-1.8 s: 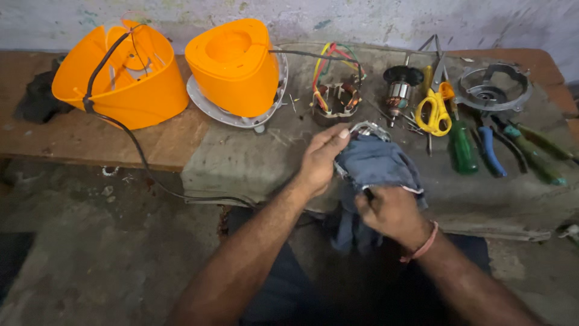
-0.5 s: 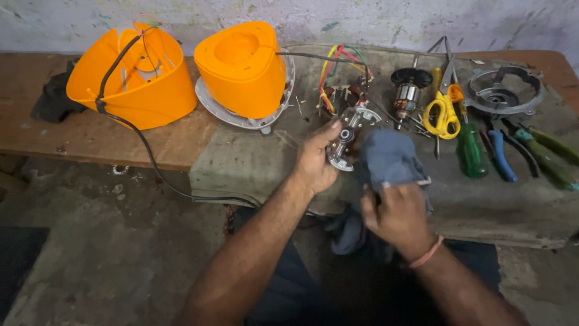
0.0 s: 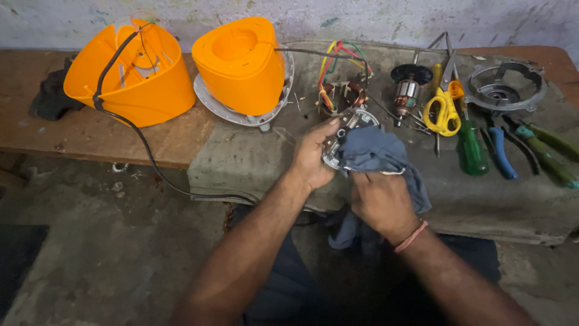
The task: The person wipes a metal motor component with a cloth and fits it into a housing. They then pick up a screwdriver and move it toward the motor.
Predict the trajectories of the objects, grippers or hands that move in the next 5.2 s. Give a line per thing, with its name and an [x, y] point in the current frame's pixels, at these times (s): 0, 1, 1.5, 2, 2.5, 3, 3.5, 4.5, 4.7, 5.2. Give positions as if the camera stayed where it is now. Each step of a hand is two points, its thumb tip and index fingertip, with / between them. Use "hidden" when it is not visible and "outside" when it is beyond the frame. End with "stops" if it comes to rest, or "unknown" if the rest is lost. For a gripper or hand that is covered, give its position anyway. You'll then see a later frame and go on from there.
silver metal motor bracket: [344, 136] [344, 137] [345, 141] [344, 136] [350, 137] [354, 141] [358, 141] [352, 133] [354, 127] [372, 124]
blue-grey cloth: [380, 165] [381, 165] [367, 183] [380, 167] [364, 181] [368, 189] [367, 194] [366, 200] [383, 197] [395, 191]
left hand: [335, 120]/[353, 113] [334, 124]/[353, 117] [335, 126]/[358, 122] [336, 123]/[361, 115] [342, 126]/[362, 118] [353, 130]/[367, 120] [357, 131]/[368, 120] [350, 128]/[356, 114] [350, 127]/[356, 109] [367, 150]/[364, 92]
right hand: [357, 184]/[353, 168] [354, 187]/[352, 164] [370, 191]/[354, 173] [356, 188]/[353, 163] [365, 185]/[355, 171] [346, 180]/[354, 175] [352, 180]/[359, 175] [356, 179]/[363, 174] [403, 164]/[407, 153] [402, 153]/[417, 137]

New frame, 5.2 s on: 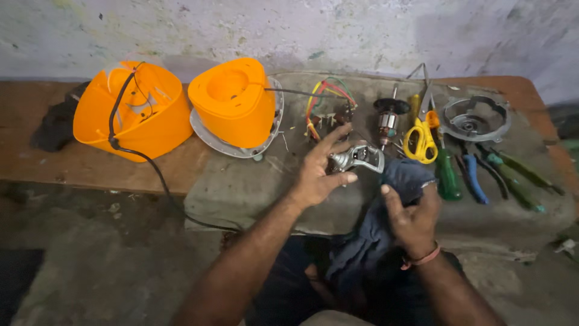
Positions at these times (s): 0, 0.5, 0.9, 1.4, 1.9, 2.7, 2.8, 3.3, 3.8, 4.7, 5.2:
silver metal motor bracket: [356, 158] [367, 167] [365, 174] [364, 171] [330, 149] [331, 151] [330, 151] [323, 152] [324, 156] [349, 151] [350, 152]
blue-grey cloth: [380, 217] [380, 218] [376, 224] [374, 227] [393, 235] [565, 252] [560, 231] [520, 204] [522, 199] stops
left hand: [352, 182]/[348, 129] [358, 185]/[360, 138] [346, 177]/[362, 152] [346, 179]/[358, 152] [343, 160]/[326, 135] [340, 161]/[331, 134] [340, 162]/[332, 134] [327, 158]/[327, 136] [324, 160]/[325, 134] [357, 173]/[343, 133] [360, 174]/[345, 135]
right hand: [384, 184]/[397, 170] [389, 187]/[394, 169] [385, 193]/[387, 178] [383, 197]/[386, 182] [413, 225]/[426, 197] [548, 195]/[565, 183] [557, 171]/[576, 159] [525, 110]/[545, 110] [537, 123]/[566, 110] [386, 194]/[392, 189] [385, 194]/[391, 189]

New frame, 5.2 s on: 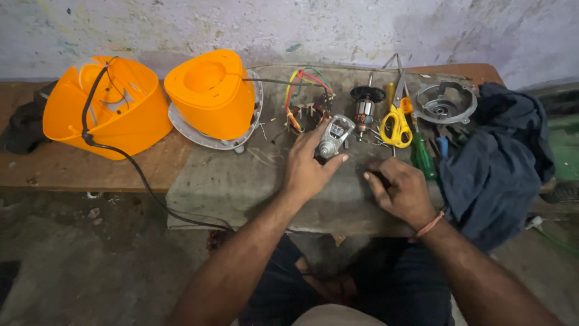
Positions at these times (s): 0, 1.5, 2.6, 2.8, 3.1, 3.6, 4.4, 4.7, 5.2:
silver metal motor bracket: [334, 138] [332, 144] [333, 139] [330, 139] [332, 139] [325, 139] [320, 141] [319, 140] [332, 146]
blue-grey cloth: [496, 168] [496, 168] [494, 165] [514, 164] [518, 147] [513, 140] stops
blue-handled pliers: [443, 145] [443, 145] [443, 145] [443, 145] [443, 145] [446, 150] [478, 163] [460, 165] [445, 158]
left hand: [344, 159]/[328, 121] [338, 155]/[325, 130] [330, 138]/[323, 128] [332, 141]/[323, 131] [332, 142]/[323, 130] [320, 141]/[320, 128] [308, 135]/[315, 129] [307, 136]/[317, 133] [320, 141]/[325, 136]
right hand: [369, 178]/[375, 172] [373, 174]/[378, 167] [496, 158]/[508, 152] [556, 135]/[557, 136] [522, 102]/[531, 92] [445, 168]/[457, 152] [510, 167]/[496, 175] [483, 177]/[488, 181] [441, 166]/[457, 165]

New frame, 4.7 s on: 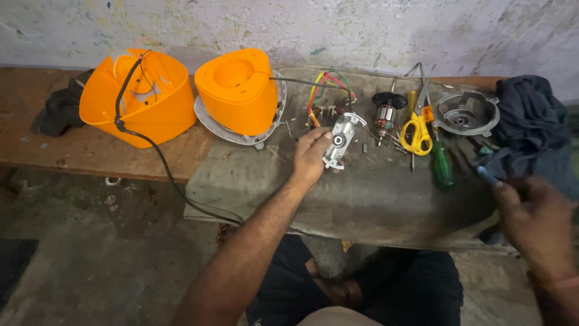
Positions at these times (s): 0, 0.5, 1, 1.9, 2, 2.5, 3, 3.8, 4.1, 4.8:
silver metal motor bracket: [341, 140] [353, 147] [357, 146] [356, 147] [355, 147] [355, 149] stops
blue-handled pliers: [484, 172] [472, 164] [475, 172] stops
yellow-handled screwdriver: [413, 129] [413, 129] [413, 129] [430, 136] [435, 145] [459, 157] [430, 153] [413, 183] [413, 178] [407, 186]
yellow-handled scissors: [416, 122] [416, 122] [416, 122] [428, 113] [418, 118] stops
left hand: [330, 135]/[340, 134] [342, 142]/[346, 137] [347, 142]/[346, 139] [347, 144]/[347, 137] [346, 146]/[347, 139] [346, 147]/[344, 142] [347, 149]/[343, 142] [350, 155]/[347, 146] stops
right hand: [504, 188]/[509, 193] [462, 175]/[479, 174] [412, 169]/[419, 161] [452, 143]/[453, 149] [470, 146]/[473, 152] [512, 144]/[515, 152] [421, 150]/[423, 145] [428, 204]/[423, 181] [428, 197]/[425, 181] [415, 200]/[417, 187]

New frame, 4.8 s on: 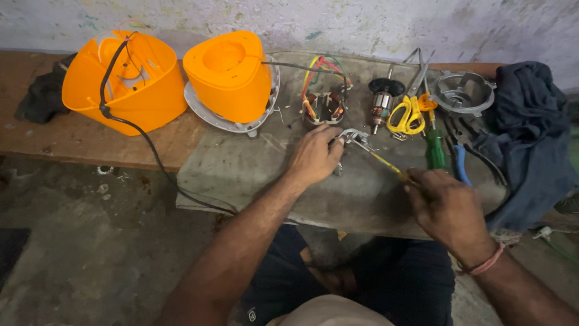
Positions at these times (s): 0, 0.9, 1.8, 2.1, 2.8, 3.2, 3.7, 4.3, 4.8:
yellow-handled screwdriver: [400, 173] [403, 157] [404, 151] [407, 153] [400, 156] [401, 155] [402, 158] [418, 111] [409, 128]
right hand: [408, 188]/[410, 174] [410, 164]/[422, 165] [412, 160]/[425, 164] [414, 173]/[417, 145] [407, 160]/[421, 168] [412, 161]/[423, 166] [414, 175]/[418, 160] [406, 156]/[416, 118] [429, 144]/[440, 127]

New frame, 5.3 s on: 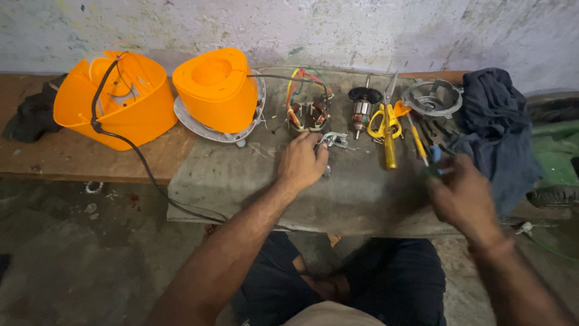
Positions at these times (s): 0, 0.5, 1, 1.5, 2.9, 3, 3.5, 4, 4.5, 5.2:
long green-handled screwdriver: [419, 145] [466, 191] [439, 179] [430, 178] [427, 181] [427, 179] [432, 167] [432, 166] [427, 169] [412, 127]
right hand: [432, 179]/[442, 171] [508, 251]/[512, 238] [502, 225]/[500, 213] [501, 225]/[500, 216] [503, 222]/[496, 238] [504, 212]/[500, 228] [511, 189]/[505, 170] [506, 196]/[500, 187] [503, 200]/[497, 186] [434, 169]/[427, 147]

